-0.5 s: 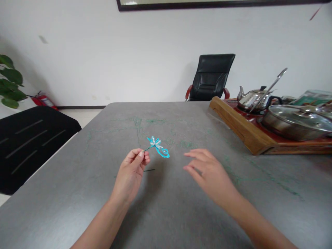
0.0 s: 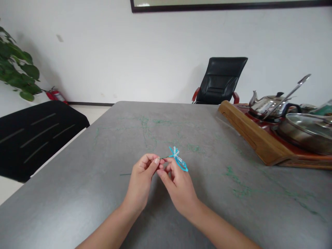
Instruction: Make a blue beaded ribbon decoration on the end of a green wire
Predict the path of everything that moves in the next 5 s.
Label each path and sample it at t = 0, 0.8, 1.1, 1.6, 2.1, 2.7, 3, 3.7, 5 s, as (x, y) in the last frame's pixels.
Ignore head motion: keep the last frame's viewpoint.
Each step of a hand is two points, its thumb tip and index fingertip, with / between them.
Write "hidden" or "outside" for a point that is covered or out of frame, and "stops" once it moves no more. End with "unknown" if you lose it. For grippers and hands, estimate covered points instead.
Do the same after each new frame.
blue beaded decoration on green wire stem: (176, 158) (181, 160) (184, 179) (191, 184) (177, 159) (178, 159) (181, 164) (192, 180) (189, 183)
thin tangled green thread: (235, 181) (234, 181) (235, 181) (235, 182) (227, 182) (229, 183) (231, 185) (232, 183) (233, 189)
left hand: (161, 159)/(161, 161) (164, 165)/(169, 167) (169, 168)/(174, 172) (171, 171)/(171, 174) (161, 160)/(161, 161) (161, 162)/(164, 165) (164, 166)/(166, 170) (171, 170)/(170, 173) (171, 171)/(173, 178)
right hand: (159, 169)/(159, 165) (173, 167)/(168, 172) (177, 161)/(173, 165) (172, 167)/(175, 170) (162, 171)/(167, 175) (174, 169)/(168, 174) (178, 161)/(174, 166) (174, 162)/(176, 165) (179, 160)/(177, 165)

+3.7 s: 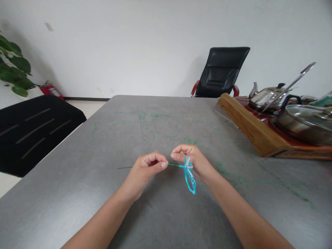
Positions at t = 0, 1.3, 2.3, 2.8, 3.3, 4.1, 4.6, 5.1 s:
blue beaded decoration on green wire stem: (188, 172) (186, 174) (174, 152) (181, 162) (189, 175) (176, 152) (178, 149) (191, 179)
thin tangled green thread: (228, 174) (229, 180) (220, 179) (227, 181) (236, 183) (220, 179) (232, 184) (237, 181)
left hand: (167, 163)/(167, 166) (168, 164)/(169, 170) (156, 152)/(155, 153) (164, 159)/(167, 162) (167, 163)/(167, 167) (157, 154)/(158, 156) (160, 157)/(163, 161) (171, 168)/(172, 173)
right hand: (170, 155)/(173, 158) (176, 153)/(174, 158) (157, 168)/(160, 175) (175, 155)/(170, 159) (172, 155)/(175, 157) (157, 171)/(162, 179) (174, 157)/(171, 163) (175, 155)/(177, 159)

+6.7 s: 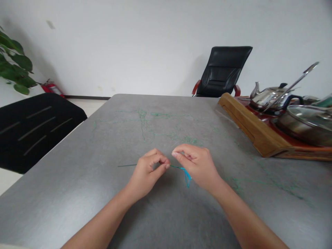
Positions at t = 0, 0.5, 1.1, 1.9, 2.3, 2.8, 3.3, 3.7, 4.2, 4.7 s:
blue beaded decoration on green wire stem: (186, 174) (186, 166) (175, 150) (185, 170) (191, 181) (186, 171) (175, 150) (180, 161) (188, 177) (178, 159)
thin tangled green thread: (233, 184) (226, 181) (213, 178) (231, 183) (238, 184) (219, 179) (203, 179) (220, 188) (201, 179) (201, 174)
left hand: (168, 163)/(169, 168) (165, 158)/(164, 160) (157, 152)/(158, 153) (167, 161)/(169, 166) (171, 166)/(171, 171) (165, 159)/(164, 163) (156, 151)/(156, 152) (160, 155)/(164, 158) (169, 163)/(170, 168) (161, 153)/(160, 154)
right hand: (176, 153)/(174, 158) (168, 154)/(173, 158) (159, 170)/(159, 179) (176, 152)/(173, 157) (176, 151)/(177, 156) (163, 159)/(168, 162) (154, 168)/(160, 174) (167, 160)/(166, 167) (175, 151)/(177, 155) (178, 150)/(180, 154)

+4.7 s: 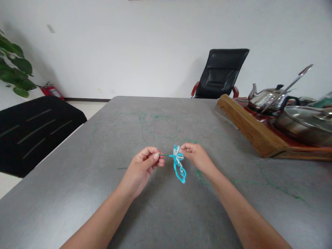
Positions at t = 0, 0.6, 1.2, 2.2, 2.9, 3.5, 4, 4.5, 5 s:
blue beaded decoration on green wire stem: (178, 160) (177, 150) (188, 154) (186, 149) (187, 150) (186, 150) (179, 144) (176, 144) (183, 166)
thin tangled green thread: (201, 175) (205, 161) (205, 161) (201, 161) (201, 162) (202, 161) (201, 161) (203, 161) (233, 178)
left hand: (161, 154)/(160, 155) (161, 151)/(160, 153) (170, 153)/(169, 158) (166, 156)/(168, 159) (165, 158)/(166, 160) (165, 158)/(168, 158) (159, 152)/(161, 155) (159, 151)/(160, 154) (166, 158)/(168, 162)
right hand: (178, 151)/(180, 155) (163, 159)/(158, 149) (171, 152)/(171, 154) (171, 153)/(172, 154) (171, 152)/(171, 155) (171, 152)/(171, 155) (166, 156)/(164, 161) (170, 162)/(165, 166) (182, 151)/(178, 155)

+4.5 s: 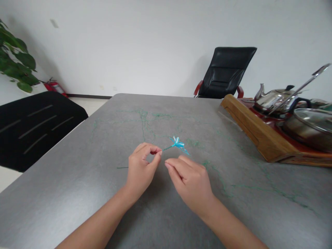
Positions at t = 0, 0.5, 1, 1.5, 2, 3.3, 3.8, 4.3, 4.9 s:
blue beaded decoration on green wire stem: (178, 145) (184, 169) (195, 183) (180, 146) (176, 146) (184, 150) (178, 148) (189, 172) (189, 162)
thin tangled green thread: (207, 165) (239, 185) (206, 176) (205, 172) (219, 189) (217, 187) (226, 192) (200, 178) (227, 186)
left hand: (159, 152)/(161, 155) (167, 159)/(169, 163) (172, 165)/(172, 172) (159, 149)/(159, 152) (158, 150)/(159, 152) (162, 151)/(161, 154) (159, 151)/(161, 154) (169, 161)/(171, 165) (166, 155)/(165, 159)
right hand: (171, 164)/(165, 168) (184, 153)/(179, 157) (182, 150)/(182, 154) (167, 162)/(168, 169) (168, 167)/(165, 175) (167, 162)/(169, 168) (171, 165)/(168, 172) (184, 152)/(180, 157) (172, 159)/(175, 164)

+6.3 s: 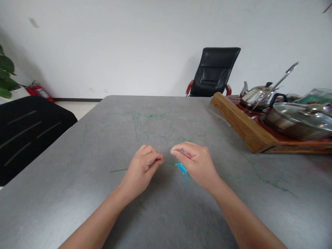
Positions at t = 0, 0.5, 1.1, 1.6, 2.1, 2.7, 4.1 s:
blue beaded decoration on green wire stem: (182, 169) (184, 168) (171, 146) (178, 160) (186, 178) (172, 145) (186, 172)
thin tangled green thread: (227, 178) (226, 179) (208, 180) (224, 178) (236, 178) (211, 181) (234, 179)
left hand: (162, 159)/(164, 165) (161, 158)/(161, 163) (151, 150)/(152, 153) (155, 153)/(159, 155) (165, 163)/(166, 169) (154, 151)/(153, 154) (162, 160)/(163, 166)
right hand: (173, 151)/(171, 156) (168, 154)/(171, 160) (156, 166)/(159, 172) (171, 154)/(166, 159) (173, 151)/(173, 155) (158, 165)/(162, 169) (170, 151)/(172, 155)

